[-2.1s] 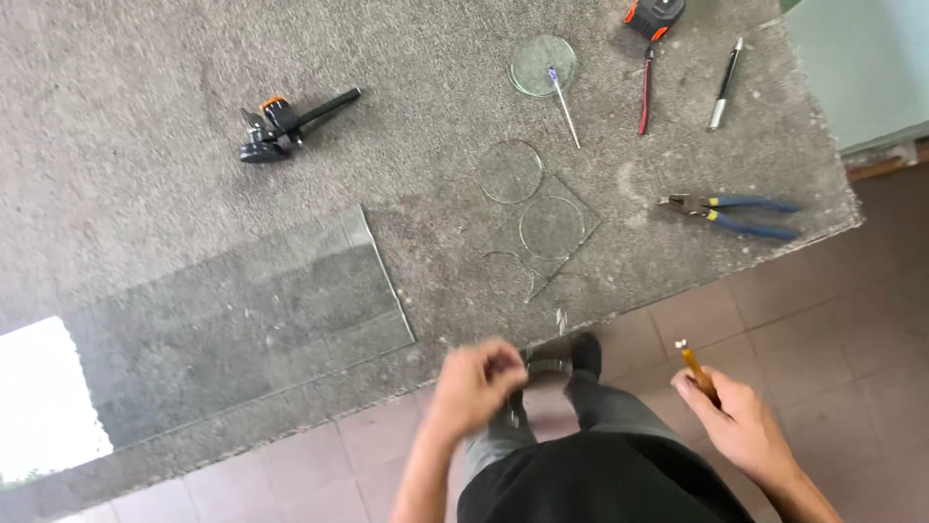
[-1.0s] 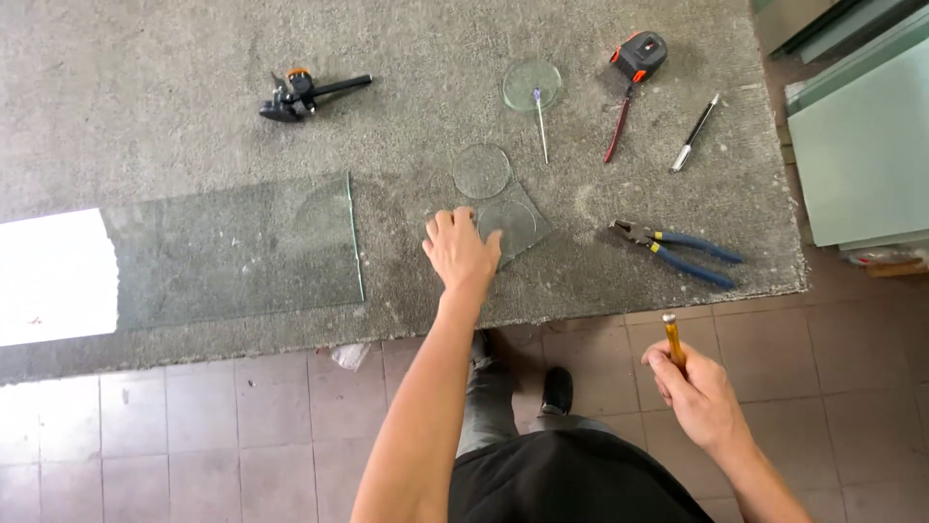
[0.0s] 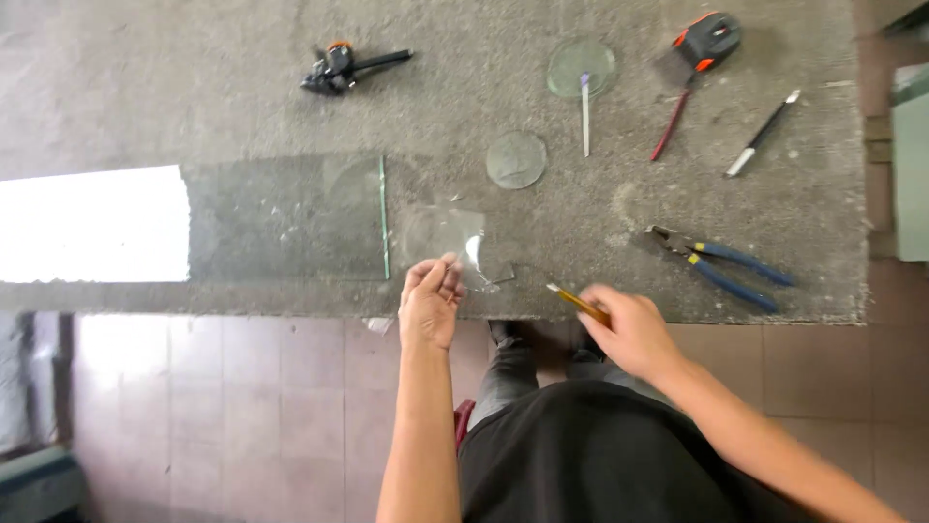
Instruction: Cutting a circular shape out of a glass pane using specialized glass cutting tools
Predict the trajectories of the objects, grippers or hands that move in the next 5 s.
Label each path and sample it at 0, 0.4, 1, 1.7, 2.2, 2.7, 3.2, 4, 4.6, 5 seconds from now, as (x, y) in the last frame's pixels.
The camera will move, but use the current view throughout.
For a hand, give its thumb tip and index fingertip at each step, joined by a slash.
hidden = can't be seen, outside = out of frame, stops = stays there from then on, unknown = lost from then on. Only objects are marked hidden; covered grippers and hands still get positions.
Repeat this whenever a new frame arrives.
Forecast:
amber-handled glass cutter: (584, 305) (498, 276) (592, 300) (581, 309) (561, 302) (542, 302) (542, 306) (615, 338) (545, 369) (549, 386)
glass piece with scored circle: (447, 244) (376, 304) (482, 251) (492, 246) (488, 245) (486, 244) (488, 251) (513, 254) (497, 316) (502, 322)
left hand: (444, 263)/(436, 269) (390, 321)/(379, 328) (495, 271)/(493, 269) (443, 265)/(438, 262) (456, 260)/(444, 258) (455, 260)/(443, 257) (456, 261)/(443, 257) (508, 259)/(493, 253) (485, 314)/(478, 315) (491, 323)/(484, 323)
right hand: (583, 320)/(582, 305) (511, 289)/(506, 272) (581, 336)/(600, 332) (553, 297)/(549, 292) (538, 282)/(534, 281) (526, 281)/(529, 281) (526, 283)/(531, 291) (609, 363)/(605, 352) (558, 387)/(556, 394) (563, 403)/(560, 408)

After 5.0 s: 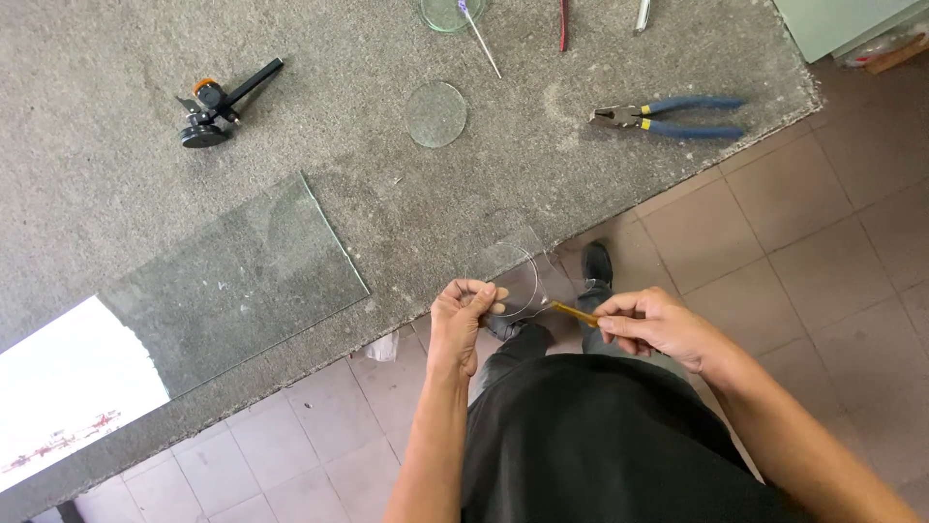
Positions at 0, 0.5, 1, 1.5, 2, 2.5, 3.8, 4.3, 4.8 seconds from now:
amber-handled glass cutter: (581, 315) (599, 309) (640, 273) (619, 206) (573, 219) (559, 229) (549, 254) hidden hidden
glass piece with scored circle: (505, 276) (495, 275) (483, 236) (470, 205) (464, 208) (463, 206) (463, 206) hidden hidden
left hand: (495, 284)/(489, 289) (493, 284)/(485, 285) (489, 249)/(479, 247) (486, 223)/(456, 235) (450, 226)/(422, 230) (401, 202)/(386, 196) (507, 290)/(503, 282) unknown
right hand: (602, 324)/(601, 330) (619, 325)/(613, 331) (622, 291)/(620, 305) (585, 212)/(585, 206) (540, 224)/(542, 217) (527, 220)/(527, 216) (524, 243)/(536, 242) unknown

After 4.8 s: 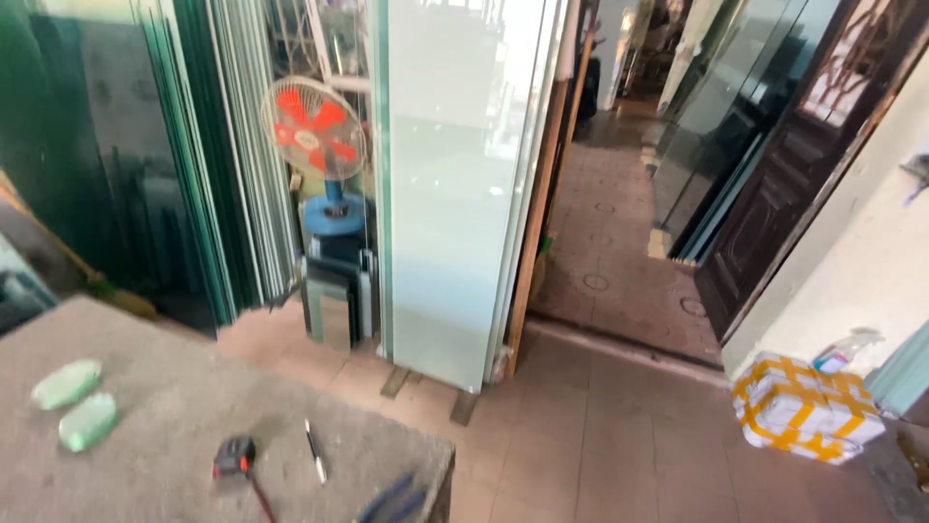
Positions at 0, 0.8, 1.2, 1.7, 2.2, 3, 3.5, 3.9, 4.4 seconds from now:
amber-handled glass cutter: hidden outside outside outside outside (321, 442) (321, 447) stops
glass piece with scored circle: hidden outside outside outside outside outside outside (223, 466) (211, 461)
round glass disc: outside outside outside outside outside outside outside (218, 464) (188, 464)
purple-tipped oil swab: (242, 471) (242, 471) (242, 471) (242, 471) (242, 471) (242, 471) (245, 467) (255, 419) (252, 437)
left hand: (318, 472)/(318, 474) outside outside outside outside outside outside (210, 471)/(196, 475) outside
right hand: (454, 449)/(475, 471) outside outside (505, 521)/outside outside (347, 458)/(329, 455) (275, 485)/(286, 481) (291, 416)/(292, 414) (287, 436)/(284, 426)

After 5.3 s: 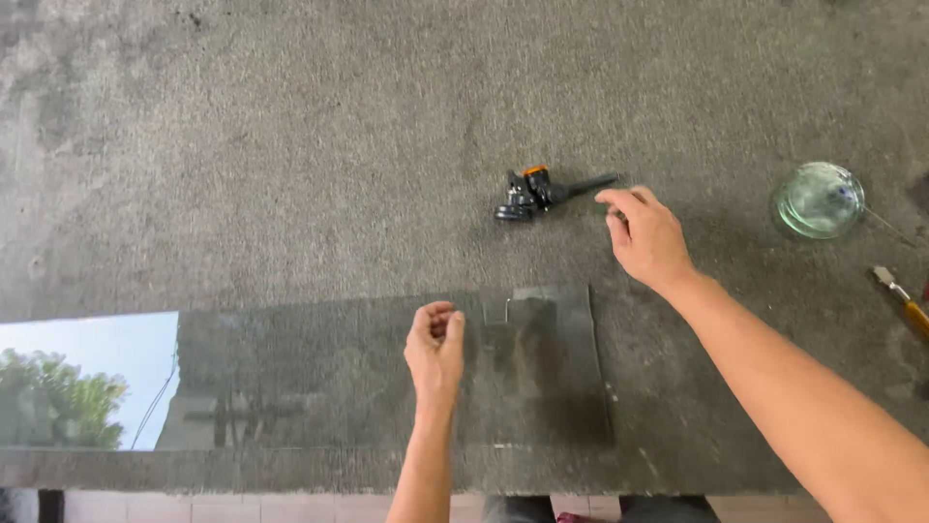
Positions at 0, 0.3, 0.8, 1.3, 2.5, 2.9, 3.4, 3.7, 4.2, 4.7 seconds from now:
black suction-cup circle cutter: (537, 193) (539, 197) (563, 276) (589, 337) (579, 337) (575, 332) (563, 346) (540, 360) (570, 329) (577, 330)
left hand: (456, 316)/(452, 308) (489, 275)/(475, 264) (523, 279)/(533, 263) (550, 355)/(552, 307) (536, 326)/(539, 317) (548, 333)/(527, 309) (514, 343)/(513, 344) (475, 370)/(468, 368) (532, 332)/(526, 311) (563, 347)/(545, 302)
right hand: (613, 219)/(600, 201) (581, 200)/(578, 187) (607, 291)/(603, 283) (620, 355)/(622, 349) (645, 350)/(654, 338) (635, 341)/(649, 330) (629, 346)/(647, 331) (622, 350)/(638, 333) (642, 336)/(643, 331) (655, 327)/(650, 326)

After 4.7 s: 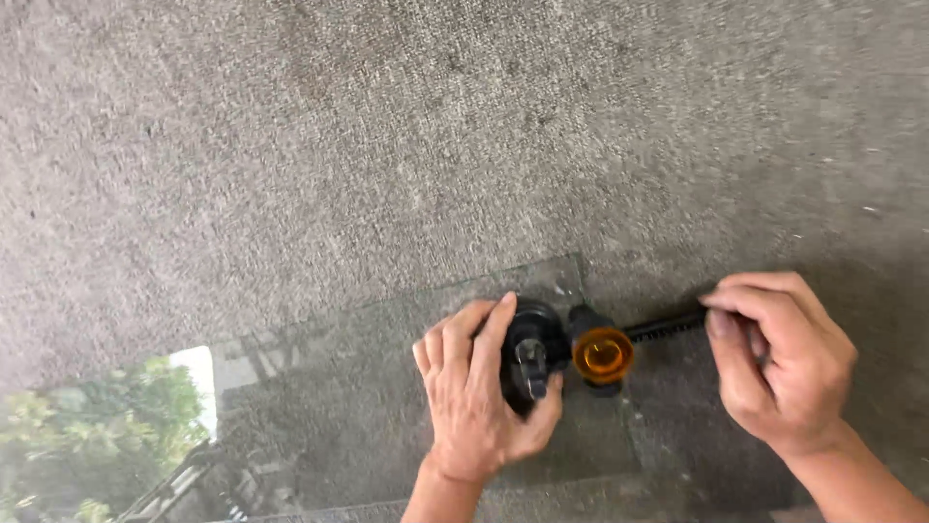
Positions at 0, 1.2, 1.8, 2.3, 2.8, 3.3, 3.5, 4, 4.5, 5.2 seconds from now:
purple-tipped oil swab: outside outside outside outside outside outside outside outside (720, 287) hidden
black suction-cup circle cutter: (578, 349) (561, 409) (467, 419) (490, 397) (525, 482) (700, 333) stops
left hand: (558, 377)/(511, 302) (538, 392)/(519, 313) (546, 390)/(515, 312) (554, 388)/(518, 311) (505, 460)/(462, 393) (456, 393)/(392, 369) (463, 380)/(393, 361) (426, 378)/(355, 354) (413, 382)/(327, 361) unknown
right hand: (721, 308)/(710, 307) (605, 407)/(628, 373) (505, 398)/(531, 360) (524, 340)/(563, 346) (520, 375)/(541, 377) outside/(915, 215) outside (756, 282)/(773, 305) (735, 311)/(755, 323) outside

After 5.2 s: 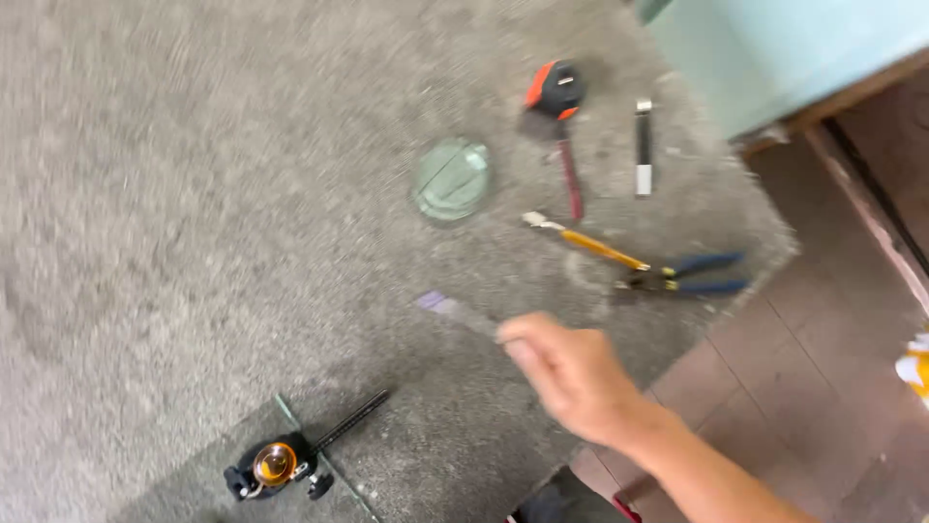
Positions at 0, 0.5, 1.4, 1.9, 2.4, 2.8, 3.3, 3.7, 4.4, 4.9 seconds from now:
purple-tipped oil swab: (464, 315) hidden (714, 184) (671, 254) (570, 416) outside outside outside outside outside
right hand: (521, 351)/(510, 342) outside/(927, 270) (694, 212)/(691, 216) (677, 264)/(664, 251) unknown

